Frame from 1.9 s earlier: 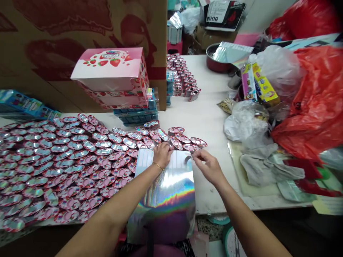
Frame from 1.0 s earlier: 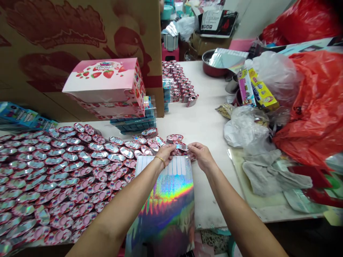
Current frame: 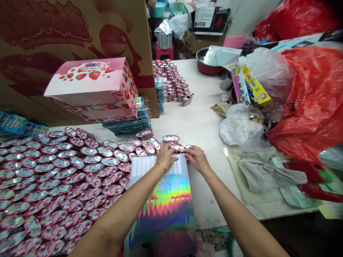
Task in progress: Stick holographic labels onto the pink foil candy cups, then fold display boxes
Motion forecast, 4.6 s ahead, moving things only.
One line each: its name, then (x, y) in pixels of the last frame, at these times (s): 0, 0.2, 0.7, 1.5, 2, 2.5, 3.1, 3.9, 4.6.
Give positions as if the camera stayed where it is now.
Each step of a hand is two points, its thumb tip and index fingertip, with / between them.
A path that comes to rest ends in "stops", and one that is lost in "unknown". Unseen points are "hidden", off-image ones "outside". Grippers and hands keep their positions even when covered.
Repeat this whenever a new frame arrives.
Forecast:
holographic label sheet: (161, 203) (160, 204) (160, 204) (161, 209) (157, 210) (157, 202) (157, 202) (152, 206) (92, 247)
holographic label strip: hidden hidden hidden (181, 159) (178, 161) (182, 151) (178, 147) (176, 148) hidden
left hand: (178, 158)/(177, 152) (178, 156)/(178, 155) (178, 154)/(179, 155) (180, 158)/(179, 162) (174, 157)/(173, 160) (172, 147)/(176, 154) (173, 143)/(171, 144) (129, 188)/(122, 178) (42, 238)/(62, 203)
right hand: (186, 153)/(183, 151) (183, 157)/(180, 153) (182, 155)/(180, 153) (182, 162)/(179, 156) (181, 166)/(177, 166) (189, 149)/(187, 152) (184, 148)/(183, 149) (178, 180)/(182, 175) (165, 213)/(168, 189)

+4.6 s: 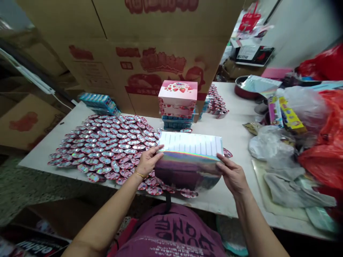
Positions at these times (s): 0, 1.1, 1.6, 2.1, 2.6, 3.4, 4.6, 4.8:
holographic label sheet: (189, 161) (175, 181) (174, 191) (170, 195) (188, 169) (180, 162) (175, 167) (175, 167)
holographic label strip: hidden hidden hidden hidden hidden (157, 163) (140, 148) (140, 148)
left hand: (163, 154)/(163, 146) (162, 180)/(165, 173) (166, 196)/(171, 185) (149, 194)/(149, 196) (164, 157)/(161, 164) (156, 160)/(157, 165) (133, 146)/(135, 147) (133, 147)/(132, 145)
right hand: (218, 163)/(218, 156) (192, 175)/(189, 178) (196, 204)/(199, 210) (199, 191)/(195, 194) (198, 145)/(200, 144) (160, 164)/(156, 164) (142, 146)/(143, 148) (143, 144)/(143, 145)

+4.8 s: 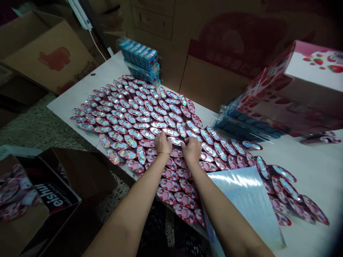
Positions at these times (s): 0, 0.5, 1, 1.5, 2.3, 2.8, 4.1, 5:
holographic label sheet: (242, 211) (242, 216) (236, 202) (238, 211) (230, 218) stops
holographic label strip: (176, 141) (205, 156) hidden hidden hidden hidden hidden hidden
holographic label strip: hidden hidden hidden (213, 192) (175, 154) (179, 154) hidden hidden
holographic label strip: hidden hidden hidden hidden hidden hidden (192, 171) (155, 151)
left hand: (169, 137)/(168, 135) (203, 180)/(200, 176) (202, 172)/(200, 175) (201, 171)/(200, 173) (169, 151)/(169, 154) (172, 152)/(170, 147) (167, 165)/(181, 166) (148, 151)/(148, 152)
right hand: (185, 141)/(185, 141) (206, 175)/(202, 169) (210, 182)/(202, 175) (219, 192)/(215, 189) (182, 155)/(182, 156) (202, 153)/(199, 151) (202, 166)/(201, 173) (163, 149)/(164, 147)

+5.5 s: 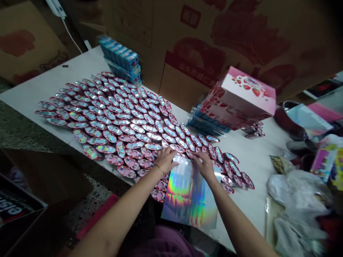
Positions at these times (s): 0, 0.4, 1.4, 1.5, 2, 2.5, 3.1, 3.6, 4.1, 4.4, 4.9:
holographic label strip: hidden hidden (175, 152) (165, 150) (127, 138) (129, 138) hidden hidden hidden hidden hidden
holographic label strip: hidden hidden hidden hidden hidden hidden hidden (199, 170) (183, 161) (157, 157) (149, 154)
left hand: (179, 163)/(178, 152) (182, 161)/(180, 157) (165, 149)/(169, 153) (159, 151)/(159, 153) (120, 135)/(120, 138) (119, 135)/(119, 133) (189, 163)/(187, 159) (192, 161)/(190, 159) (175, 161)/(173, 161) (151, 155)/(150, 158) (146, 149)/(142, 150)
right hand: (195, 156)/(193, 153) (190, 164)/(187, 158) (184, 150)/(183, 152) (172, 148)/(171, 149) (134, 135)/(133, 139) (152, 136)/(150, 134) (195, 164)/(193, 159) (204, 173)/(201, 172) (189, 161)/(187, 164) (165, 158)/(164, 160) (156, 158)/(154, 159)

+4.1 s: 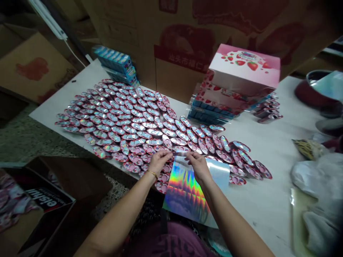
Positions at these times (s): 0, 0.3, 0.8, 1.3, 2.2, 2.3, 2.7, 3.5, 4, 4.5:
holographic label strip: (180, 153) (156, 152) (149, 151) (149, 150) hidden hidden hidden hidden hidden hidden
holographic label strip: hidden hidden hidden hidden hidden hidden (203, 165) (180, 143) stops
left hand: (171, 154)/(171, 155) (150, 151)/(150, 154) (145, 145)/(143, 147) (146, 144)/(144, 145) (192, 162)/(192, 154) (194, 159)/(192, 155) (195, 159)/(192, 156) (173, 141)/(173, 144) (172, 140)/(171, 141) (180, 144)/(179, 138)
right hand: (186, 153)/(185, 156) (163, 152)/(163, 154) (156, 153)/(154, 155) (154, 153)/(156, 154) (203, 159)/(201, 153) (200, 159)/(198, 154) (209, 167)/(204, 165) (188, 143)/(187, 144) (186, 141)/(185, 143) (186, 139)/(185, 141)

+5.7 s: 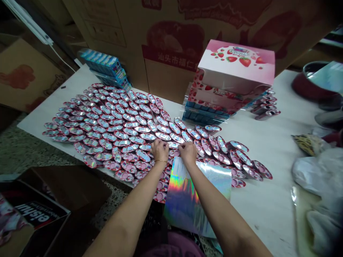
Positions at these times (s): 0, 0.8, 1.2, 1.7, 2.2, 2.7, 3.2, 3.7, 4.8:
holographic label strip: hidden hidden (208, 173) (209, 156) (214, 151) (218, 142) (221, 143) (216, 141) hidden
left hand: (168, 144)/(167, 146) (196, 166)/(194, 162) (196, 164)/(193, 161) (206, 147)/(204, 151) (211, 146)/(207, 147) (214, 134)/(211, 139) (219, 138)/(215, 140) (212, 135)/(211, 136) (207, 159)/(205, 161)
right hand: (181, 145)/(180, 146) (205, 167)/(201, 161) (213, 173)/(209, 173) (217, 155)/(216, 156) (224, 153)/(224, 155) (229, 148)/(226, 149) (230, 147)/(226, 149) (223, 146)/(219, 147) (213, 171)/(208, 169)

